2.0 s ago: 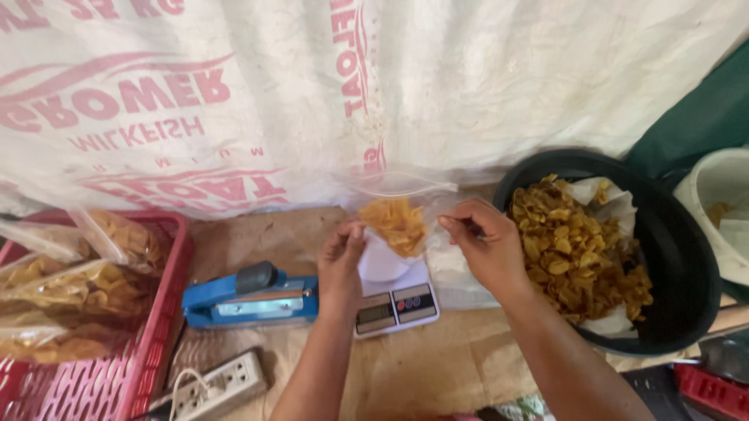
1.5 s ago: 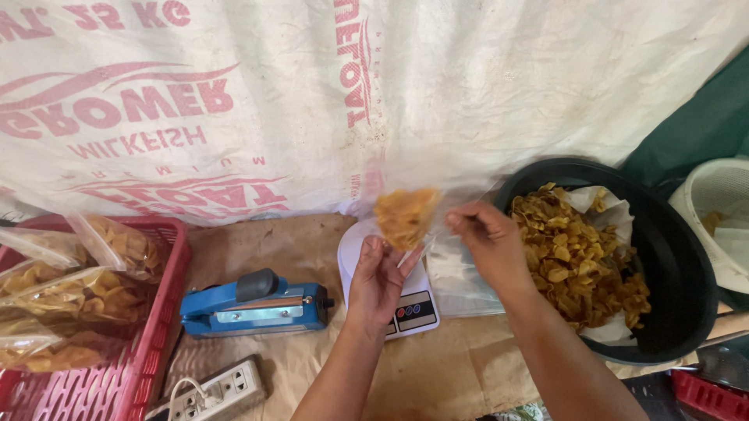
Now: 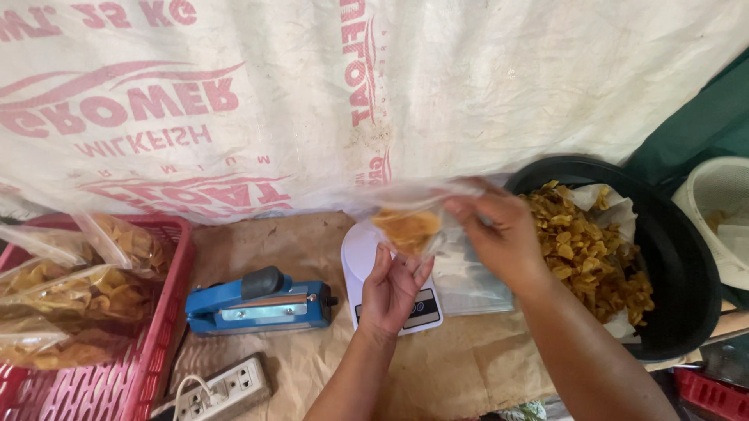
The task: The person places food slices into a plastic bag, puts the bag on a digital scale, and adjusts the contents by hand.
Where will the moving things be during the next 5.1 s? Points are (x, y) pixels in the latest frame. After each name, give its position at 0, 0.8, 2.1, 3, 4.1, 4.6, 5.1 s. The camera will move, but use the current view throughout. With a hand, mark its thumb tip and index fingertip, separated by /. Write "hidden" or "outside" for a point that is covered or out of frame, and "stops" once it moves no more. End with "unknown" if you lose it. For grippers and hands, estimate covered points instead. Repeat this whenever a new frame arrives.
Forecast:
clear zip bag of chips: (408, 220) (401, 221) (385, 228) (382, 226) (378, 227) (383, 224) (385, 225)
pinch of yellow chips: hidden hidden hidden hidden (390, 186) (380, 204) hidden
left hand: (387, 253)/(394, 234) (368, 244)/(374, 242) (351, 234)/(353, 232) (348, 234)/(352, 229) (345, 234)/(345, 227) (344, 224)/(345, 219) (344, 223)/(344, 217)
right hand: (454, 209)/(445, 198) (448, 200)/(442, 195) (580, 291)/(606, 257) (581, 259)/(573, 247) (421, 188)/(399, 178) (397, 198)/(379, 183) (440, 202)/(440, 174)

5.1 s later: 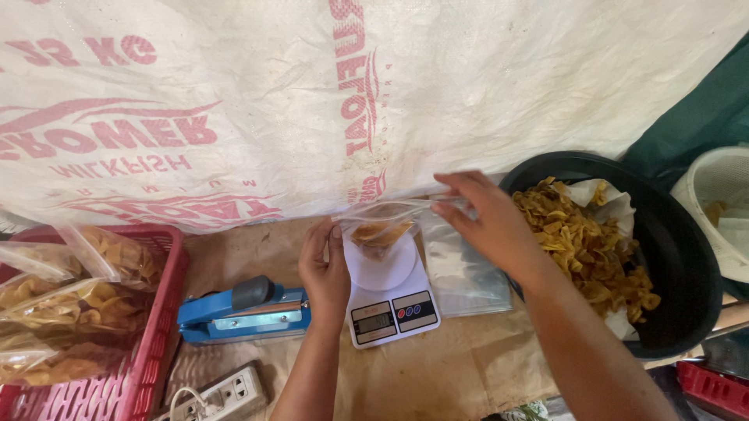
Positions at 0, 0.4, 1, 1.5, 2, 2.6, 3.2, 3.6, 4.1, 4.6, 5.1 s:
left hand: (338, 229)/(338, 222) (339, 233)/(345, 224) (359, 236)/(362, 227) (350, 237)/(354, 228) stops
right hand: (435, 208)/(434, 178) (421, 214)/(416, 207) (415, 225)/(410, 222) (493, 223)/(491, 210) (594, 240)/(585, 226) (578, 263)/(576, 249) (415, 206)/(404, 197) (487, 193)/(477, 186) (549, 254)/(547, 236) (536, 220)/(538, 215) (416, 195)/(417, 187)

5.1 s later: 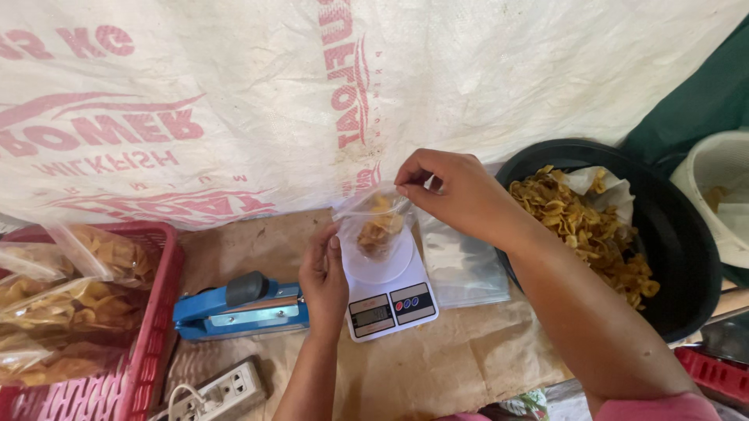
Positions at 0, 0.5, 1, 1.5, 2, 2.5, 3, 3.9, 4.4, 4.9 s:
right hand: (401, 190)/(402, 183) (511, 216)/(509, 203) (569, 215)/(561, 206) (529, 206)/(526, 197) (389, 186)/(377, 169) (552, 232)/(563, 206) (552, 221)/(544, 209) (537, 193)/(533, 185) (402, 182)/(383, 157) (551, 277)/(545, 239)

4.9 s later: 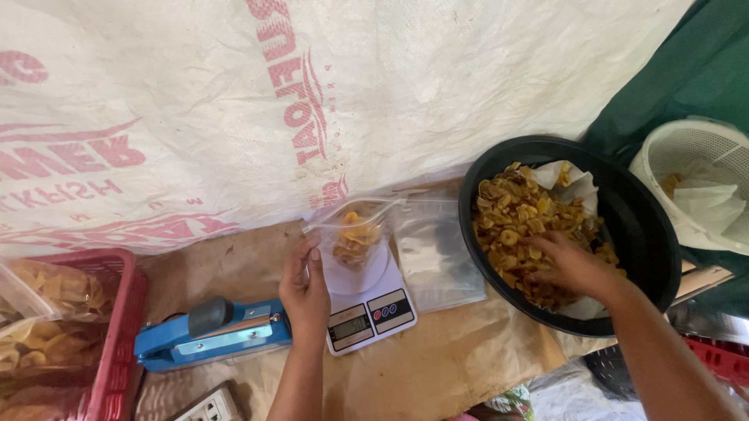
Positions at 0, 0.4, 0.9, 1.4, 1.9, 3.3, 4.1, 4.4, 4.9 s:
pinch of yellow chips: hidden hidden hidden (550, 252) (488, 195) (347, 207) hidden hidden hidden
right hand: (532, 275)/(523, 238) (571, 230)/(564, 220) (565, 231)/(564, 227) (553, 255)/(558, 256) (498, 197)/(502, 190) (352, 209)/(346, 201) (346, 216)/(342, 203) (493, 192)/(493, 177) (520, 273)/(529, 231)

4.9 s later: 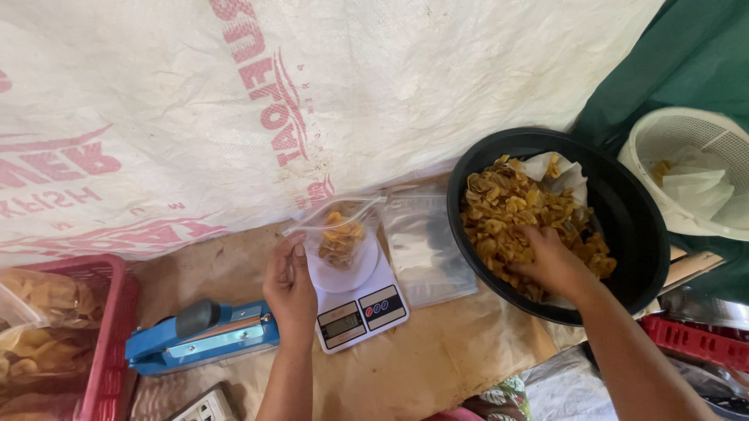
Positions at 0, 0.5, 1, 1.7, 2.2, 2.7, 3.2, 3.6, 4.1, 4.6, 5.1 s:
right hand: (510, 268)/(519, 226) (545, 200)/(545, 190) (510, 211)/(507, 202) (351, 205)/(340, 194) (517, 262)/(511, 240) (513, 228)/(509, 219) (360, 196)/(359, 188) (428, 176)/(429, 168) (535, 247)/(531, 236) (517, 222)/(503, 203) (516, 196)/(508, 188)

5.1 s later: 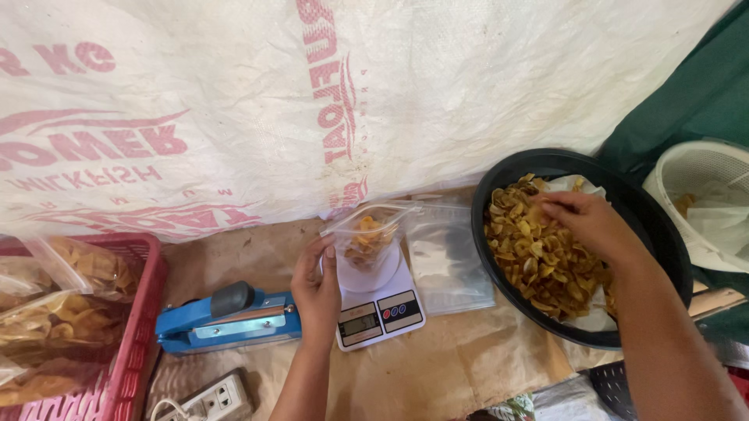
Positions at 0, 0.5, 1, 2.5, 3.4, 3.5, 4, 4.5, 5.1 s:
pinch of yellow chips: (537, 209) (351, 215) hidden hidden hidden hidden hidden hidden hidden
left hand: (331, 248)/(333, 238) (327, 249)/(328, 239) (326, 248)/(329, 239) (332, 252)/(338, 241) (329, 261)/(331, 247) stops
right hand: (546, 210)/(537, 201) (353, 208)/(346, 198) (393, 200)/(396, 194) (397, 242)/(392, 235) (504, 217)/(499, 206) (561, 220)/(568, 212) (527, 266)/(560, 243) (560, 228)/(559, 213) (541, 253)/(536, 233)

